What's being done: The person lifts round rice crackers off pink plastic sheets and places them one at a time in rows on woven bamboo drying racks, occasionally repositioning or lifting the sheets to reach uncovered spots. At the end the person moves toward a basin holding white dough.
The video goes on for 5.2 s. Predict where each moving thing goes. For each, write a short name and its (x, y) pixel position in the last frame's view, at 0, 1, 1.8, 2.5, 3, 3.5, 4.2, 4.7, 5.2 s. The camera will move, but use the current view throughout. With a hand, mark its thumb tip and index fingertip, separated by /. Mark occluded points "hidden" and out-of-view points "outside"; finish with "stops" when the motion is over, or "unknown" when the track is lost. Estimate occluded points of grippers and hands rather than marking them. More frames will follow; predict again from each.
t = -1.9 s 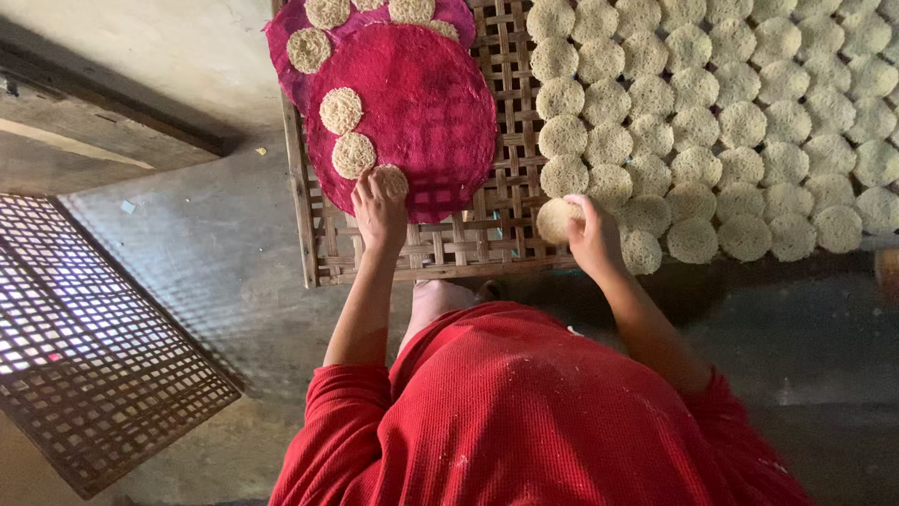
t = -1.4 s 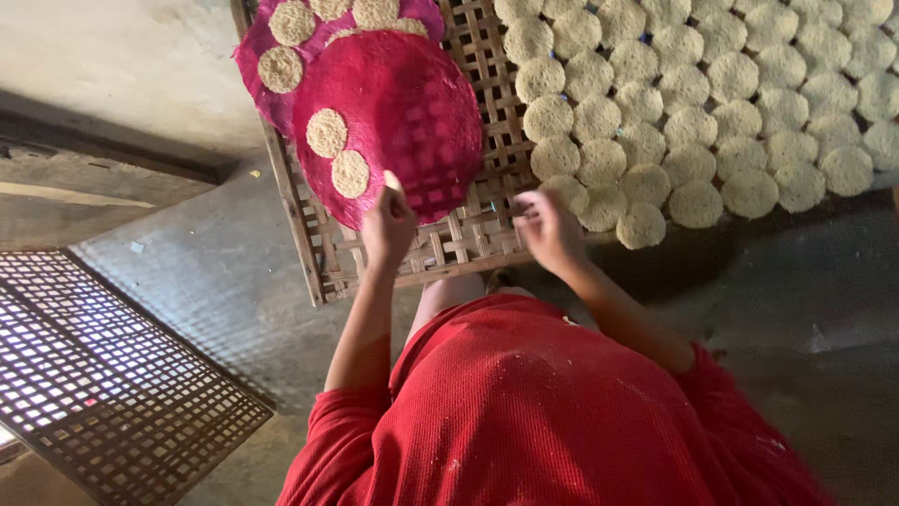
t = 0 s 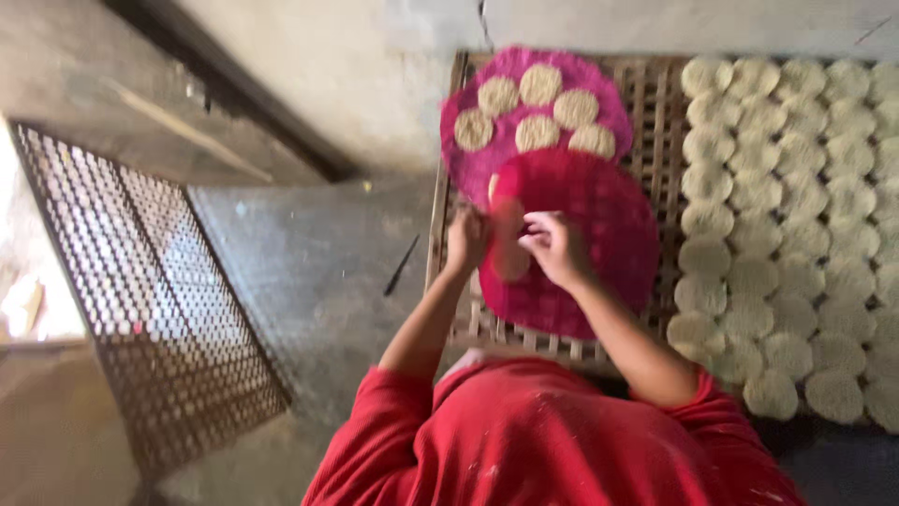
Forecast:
dark magenta round plastic sheet: (570, 242) (576, 168) (589, 167) (517, 225) (760, 190) (877, 262) stops
round rice cracker: (510, 259) (510, 259) (609, 140) (665, 110) (666, 118) stops
round rice cracker: (500, 191) (658, 77) (664, 84) stops
round rice cracker: (591, 142) (591, 142) (591, 142) (591, 142) (591, 142) (595, 150) (645, 168) (657, 150) (664, 154)
round rice cracker: (576, 108) (576, 108) (576, 108) (576, 108) (576, 108) (576, 108) (580, 118) (581, 124) (616, 196)
round rice cracker: hidden hidden hidden hidden (560, 169) (560, 169) (560, 169) (560, 169) (557, 194)
left hand: (495, 221)/(484, 218) (493, 173)/(482, 161) (513, 170)/(524, 169) (440, 213)/(447, 210) (588, 190)/(595, 178) (589, 151)/(572, 143) (582, 132)/(586, 113) (585, 112)/(567, 96) (558, 205)/(553, 183)
right hand: (522, 238)/(526, 217) (661, 62)/(663, 47) (624, 139)/(618, 140) (652, 109)/(684, 76) (835, 179)/(850, 187) outside (658, 164)/(664, 152) (658, 145)/(670, 123) (633, 204)/(630, 197)

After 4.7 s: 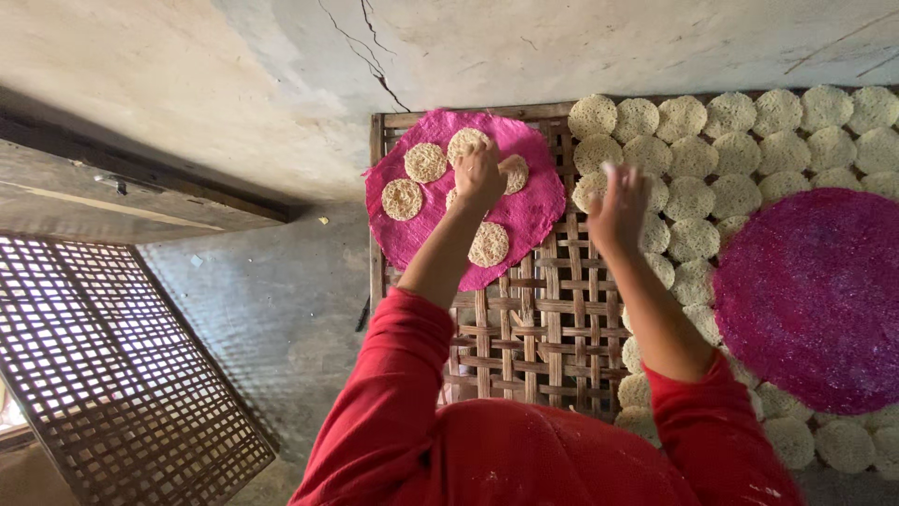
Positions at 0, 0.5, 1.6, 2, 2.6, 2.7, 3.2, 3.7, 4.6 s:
bright pink round plastic sheet: (465, 197) (465, 197) (480, 233) (482, 228) (486, 249) (485, 252) (485, 251) (498, 243) (458, 305)
round rice cracker: (511, 173) (556, 242) (601, 232) stops
round rice cracker: (487, 245) (492, 259) (563, 312) (596, 276) (604, 278) stops
round rice cracker: (442, 261) (442, 261) (442, 261) (445, 291) (482, 338) (497, 351) (600, 323) stops
round rice cracker: (468, 148) (468, 148) (468, 148) (468, 148) (468, 148) (468, 148) (468, 148) (468, 148) (572, 365)
left hand: (514, 157)/(495, 140) (500, 257)/(491, 235) (494, 316)/(479, 289) (447, 289)/(433, 269) (476, 355)/(466, 342) (461, 348)/(454, 335) (408, 274)/(390, 256) (404, 236)/(392, 219) (359, 310)/(344, 297)
right hand: (592, 188)/(600, 166) (575, 248)/(572, 239) (561, 307)/(563, 304) (610, 269)/(617, 256) (481, 344)/(475, 346) (502, 354)/(498, 348) (613, 320)/(624, 306) (520, 292)/(525, 281) (581, 364)/(588, 352)

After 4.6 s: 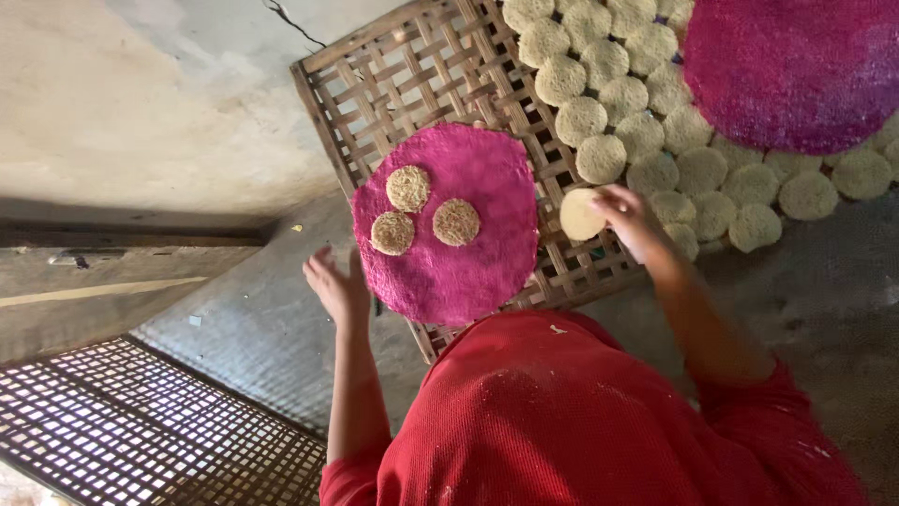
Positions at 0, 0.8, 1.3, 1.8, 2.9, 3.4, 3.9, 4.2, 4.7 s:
bright pink round plastic sheet: (448, 222) (448, 222) (448, 222) (448, 222) (488, 252) (486, 260) (461, 247) stops
round rice cracker: (582, 214) (612, 204) stops
round rice cracker: (455, 222) (462, 226) (460, 233) (574, 251) (617, 241) stops
round rice cracker: (407, 188) (407, 188) (407, 188) (407, 188) hidden (521, 214) (636, 274) (625, 274) (632, 278)
round rice cracker: (392, 232) (392, 232) (392, 232) (419, 248) (453, 264) stops
left hand: (361, 254)/(340, 248) (452, 226)/(448, 206) (457, 237)/(445, 228) (407, 262)/(407, 249) (436, 246)/(452, 224) (420, 253)/(439, 221) (379, 231)/(360, 214) (520, 233)/(522, 217) (687, 220)/(701, 198)
right hand: (590, 205)/(591, 194) (473, 238)/(471, 224) (453, 220)/(459, 219) (582, 243)/(589, 234) (473, 219)/(480, 198) (550, 216)/(549, 218) (646, 270)/(647, 251) (637, 266)/(652, 251) (761, 235)/(764, 238)

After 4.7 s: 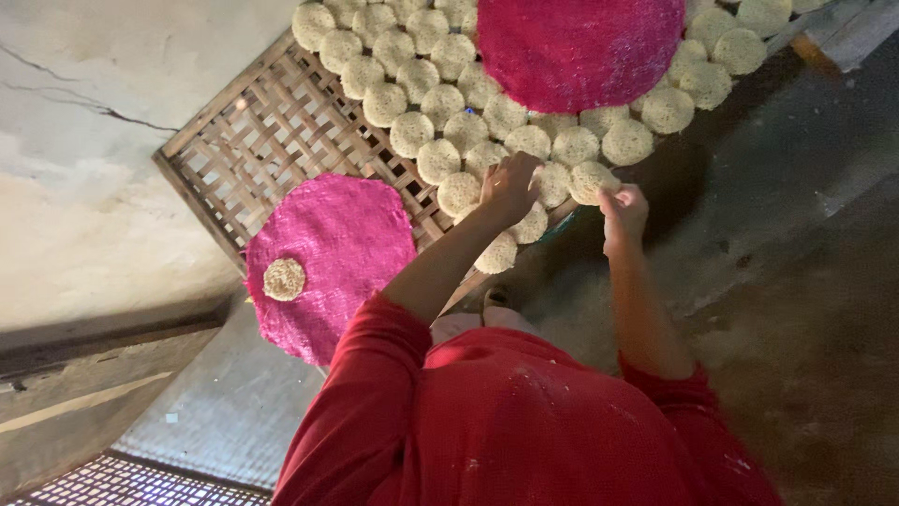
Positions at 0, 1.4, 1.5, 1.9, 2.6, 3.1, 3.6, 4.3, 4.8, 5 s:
round rice cracker: (508, 186) (508, 186) (508, 186) (508, 186) (508, 186) (508, 186) (508, 186) (503, 189) (534, 195) (507, 182)
round rice cracker: (528, 222) (528, 222) (528, 222) (528, 222) (528, 222) (523, 215) (554, 225) (420, 275) (404, 273) (408, 271)
round rice cracker: (494, 252) (494, 252) (494, 252) (494, 252) (494, 252) (494, 252) (496, 252) (419, 278) (403, 276) (406, 274)
round rice cracker: (593, 183) (634, 224) (633, 226) (607, 218) (474, 236) (467, 264) (497, 255) (422, 280) (406, 278) (410, 276)
left hand: (535, 185)/(539, 162) (577, 143)/(574, 129) (577, 141)/(573, 128) (555, 138)/(561, 125) (476, 239)/(467, 221) (470, 263)/(471, 252) (493, 258)/(490, 231) (413, 273)/(417, 260) (399, 275)/(398, 257) (404, 271)/(402, 254)
right hand: (600, 179)/(609, 181) (651, 216)/(655, 210) (649, 218)/(652, 211) (616, 212)/(618, 200) (563, 123)/(577, 123) (529, 202)/(532, 187) (562, 223)/(564, 209) (497, 188)/(500, 175) (527, 187)/(533, 167) (522, 181)/(526, 163)

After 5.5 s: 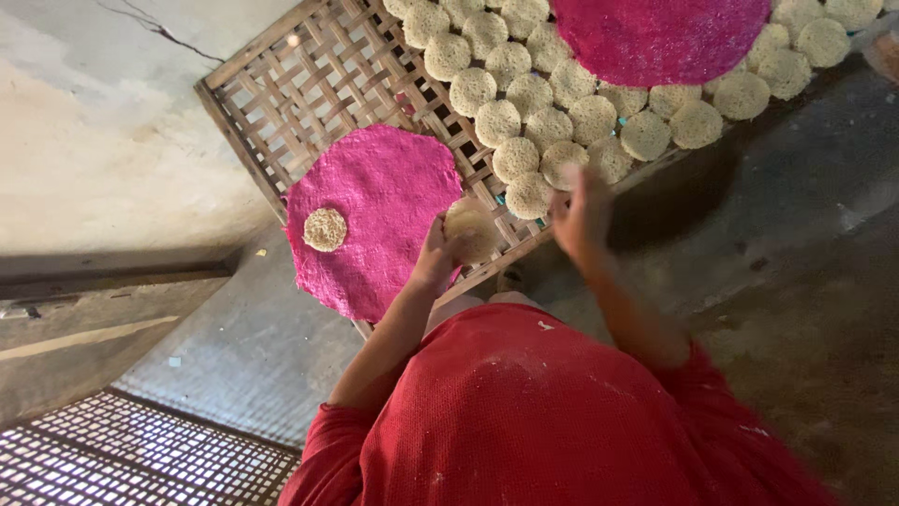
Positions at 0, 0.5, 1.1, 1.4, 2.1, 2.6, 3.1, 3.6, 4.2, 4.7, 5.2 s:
bright pink round plastic sheet: (374, 221) (374, 221) (374, 221) (374, 221) (374, 221) (374, 221) (374, 221) (374, 221) (390, 209) (373, 199) (376, 162)
round rice cracker: (469, 229) (496, 228) (580, 196) (583, 192) (584, 188) (584, 188) (584, 188) (584, 188) hidden hidden hidden
round rice cracker: (469, 232) (494, 231) (462, 219) (472, 217) (495, 231) (536, 240) (545, 213) (551, 206) stops
round rice cracker: (324, 229) (324, 229) (324, 229) (324, 229) (324, 229) (324, 229) (324, 229) (324, 229) (324, 229) (304, 188) (327, 115)
round rice cracker: (468, 235) (492, 234) (460, 222) (470, 220) (488, 234) (435, 219) (440, 225) (493, 231) (379, 12) outside outside
left hand: (468, 233)/(461, 211) (466, 222)/(479, 224) (437, 213)/(450, 203) (444, 213)/(459, 205) (474, 217)/(474, 214) (419, 213)/(418, 210) (424, 219)/(426, 216) (471, 225)/(476, 217) (315, 247)/(306, 245) (295, 214)/(300, 206) (314, 153)/(322, 149)
right hand: (547, 193)/(561, 170) (514, 254)/(518, 251) (601, 187)/(595, 179) (589, 190)/(599, 174) (509, 244)/(521, 241) (545, 228)/(546, 219) (553, 211)/(552, 188) (503, 224)/(497, 215) outside outside (329, 111)/(332, 114)

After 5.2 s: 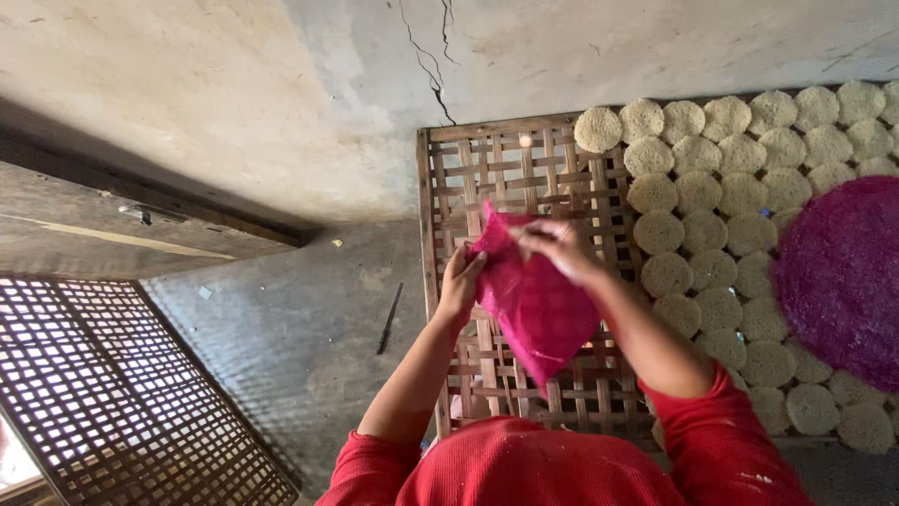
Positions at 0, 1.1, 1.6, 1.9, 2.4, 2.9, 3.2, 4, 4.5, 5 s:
dark magenta round plastic sheet: (851, 281) (851, 281) (851, 281) (851, 281) (814, 271) outside outside stops
bright pink round plastic sheet: (534, 295) (485, 292) (770, 233) (882, 265) (846, 265) outside outside outside outside outside
round rice cracker: (523, 242) (602, 170) (602, 170) (602, 170) (602, 170) (602, 170) (602, 170) (602, 170) (602, 170) hidden
left hand: (481, 254)/(487, 251) (436, 291)/(434, 275) (895, 284)/(896, 263) outside outside outside outside outside outside outside
right hand: (522, 235)/(519, 234) (646, 172)/(672, 153) (871, 499)/(877, 485) outside outside outside outside outside outside outside

